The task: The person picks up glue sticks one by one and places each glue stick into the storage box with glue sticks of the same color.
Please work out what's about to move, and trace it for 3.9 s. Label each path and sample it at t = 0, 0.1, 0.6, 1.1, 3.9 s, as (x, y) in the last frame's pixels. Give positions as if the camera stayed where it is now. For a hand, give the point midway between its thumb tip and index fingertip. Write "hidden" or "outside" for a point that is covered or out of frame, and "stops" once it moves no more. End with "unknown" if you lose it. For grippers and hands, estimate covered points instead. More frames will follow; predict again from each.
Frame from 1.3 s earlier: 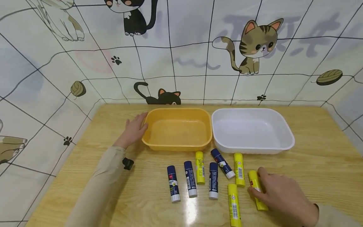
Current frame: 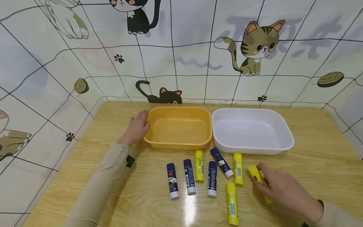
yellow glue stick: (260, 183) (262, 182) (267, 168) (263, 153) (271, 133)
right hand: (258, 178) (259, 176) (263, 162) (259, 147) (257, 128)

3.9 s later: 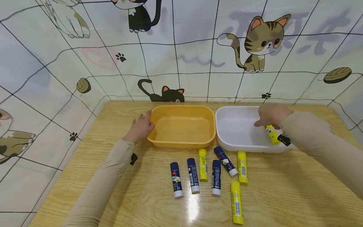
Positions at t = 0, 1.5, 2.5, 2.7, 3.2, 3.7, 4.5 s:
yellow glue stick: (243, 167) (243, 167) (245, 169) (245, 168) (252, 163) (257, 157) (257, 147)
right hand: (261, 126) (249, 165) (244, 165) (245, 164) (252, 159) (255, 152) (256, 142)

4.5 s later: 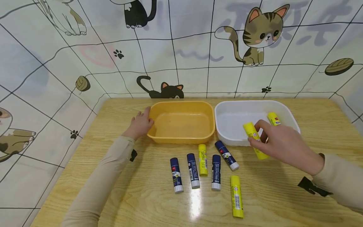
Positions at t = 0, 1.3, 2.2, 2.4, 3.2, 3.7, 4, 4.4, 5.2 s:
yellow glue stick: (256, 141) (263, 118) (267, 124) (267, 124) (267, 123) stops
right hand: (256, 137) (263, 117) (266, 123) unknown

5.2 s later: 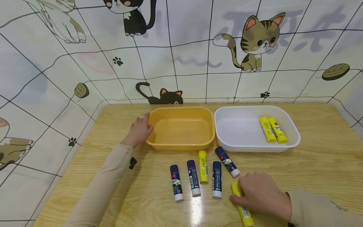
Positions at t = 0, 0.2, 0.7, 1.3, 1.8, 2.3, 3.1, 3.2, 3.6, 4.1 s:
yellow glue stick: (242, 204) (245, 203) (245, 203) (245, 198) (247, 191) (248, 187) (255, 173) (256, 169) (264, 148) (263, 132)
right hand: (241, 198) (240, 197) (239, 198) (239, 195) (241, 189) (243, 184) (249, 170) (251, 166) (261, 146) (262, 131)

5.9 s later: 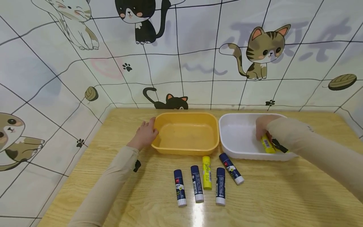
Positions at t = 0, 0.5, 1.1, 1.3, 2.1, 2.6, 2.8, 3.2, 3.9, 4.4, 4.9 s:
dark blue glue stick: (231, 168) (231, 168) (231, 168) (231, 168) (231, 168) (231, 168) (230, 167) (228, 167) (233, 173) (227, 169) (221, 163)
right hand: (265, 138) (260, 134) (255, 138) (255, 140) (249, 152) (238, 175) (236, 170) (235, 169) (237, 178) (229, 172) (222, 166)

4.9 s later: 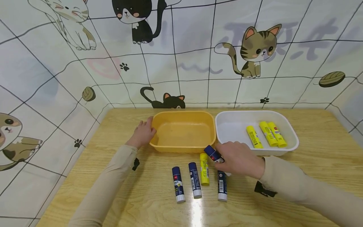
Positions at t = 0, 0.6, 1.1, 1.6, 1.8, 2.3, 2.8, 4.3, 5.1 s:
dark blue glue stick: (217, 159) (212, 150) (209, 141) (205, 133) (202, 129) (193, 126) (189, 129) (189, 133) (189, 133)
right hand: (218, 161) (214, 152) (212, 142) (207, 134) (204, 130) (194, 125) (191, 129) (206, 136) (224, 174)

